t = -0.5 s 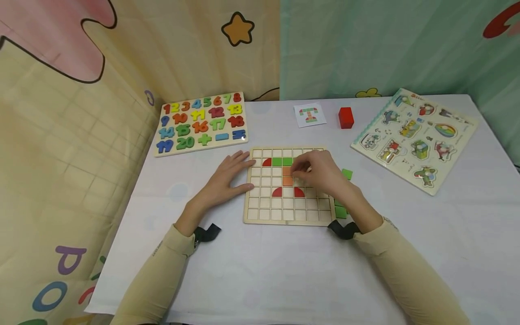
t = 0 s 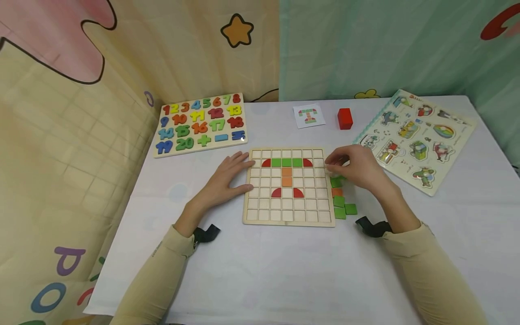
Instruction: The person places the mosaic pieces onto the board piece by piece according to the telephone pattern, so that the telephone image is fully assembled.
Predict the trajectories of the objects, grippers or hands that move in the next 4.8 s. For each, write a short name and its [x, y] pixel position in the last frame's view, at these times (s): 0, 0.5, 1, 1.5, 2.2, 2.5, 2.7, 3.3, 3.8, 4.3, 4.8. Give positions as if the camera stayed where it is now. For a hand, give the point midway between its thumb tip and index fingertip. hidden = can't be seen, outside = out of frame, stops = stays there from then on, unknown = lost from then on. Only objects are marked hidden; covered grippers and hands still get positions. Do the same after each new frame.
green square tile: [345, 174] [345, 173] [343, 173] [311, 190] [298, 204] stops
green square tile: [336, 182] [336, 182] [336, 182] hidden hidden hidden hidden [335, 182] [335, 181] [304, 188] [288, 201]
right hand: [326, 166] [343, 174] [341, 173] [311, 187] [297, 203] [298, 202] [305, 195] [335, 181] [336, 180] [306, 186] [289, 198]

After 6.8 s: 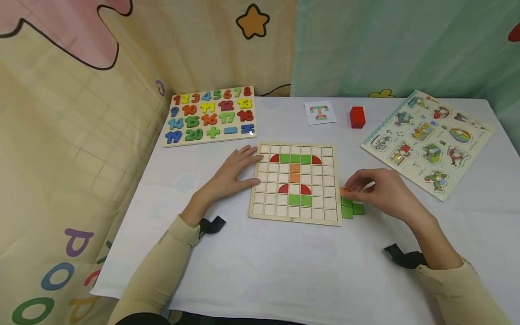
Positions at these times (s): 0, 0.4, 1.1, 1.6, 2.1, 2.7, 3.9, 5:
green square tile: [346, 202] [347, 198] [334, 192] [295, 192] [282, 198] stops
orange square tile: [344, 191] [344, 191] [344, 191] [344, 191] [344, 191] [344, 191] hidden [335, 185]
right hand: [345, 194] [348, 199] [336, 191] [295, 191] [280, 196] [290, 193] [325, 185] [333, 187]

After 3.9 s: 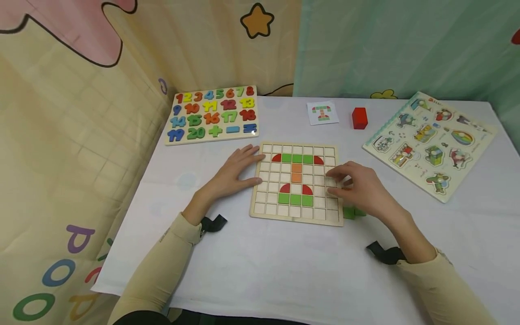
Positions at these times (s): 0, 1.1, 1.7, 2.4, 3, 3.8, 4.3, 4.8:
orange square tile: hidden [337, 185] [301, 186] [296, 189] stops
green square tile: [360, 212] [360, 212] [360, 212] [360, 212] [360, 212] [360, 212] [360, 209] [344, 189]
right hand: [327, 185] [335, 188] [299, 187] [296, 190] [320, 189] [359, 210] [360, 211] [343, 192]

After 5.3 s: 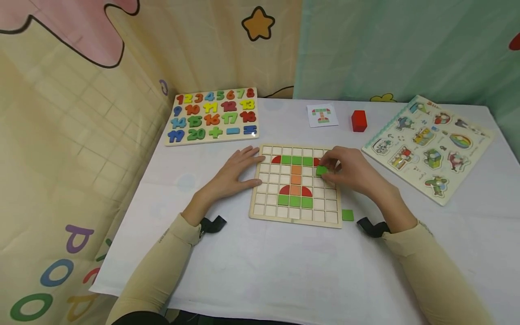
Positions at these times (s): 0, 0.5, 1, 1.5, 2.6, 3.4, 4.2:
green square tile: [348, 215] [348, 215] [348, 215] [348, 215] [348, 214] [318, 183] [276, 167]
right hand: [322, 173] [319, 174] [319, 170] [327, 173] [347, 217] [316, 186] [272, 168]

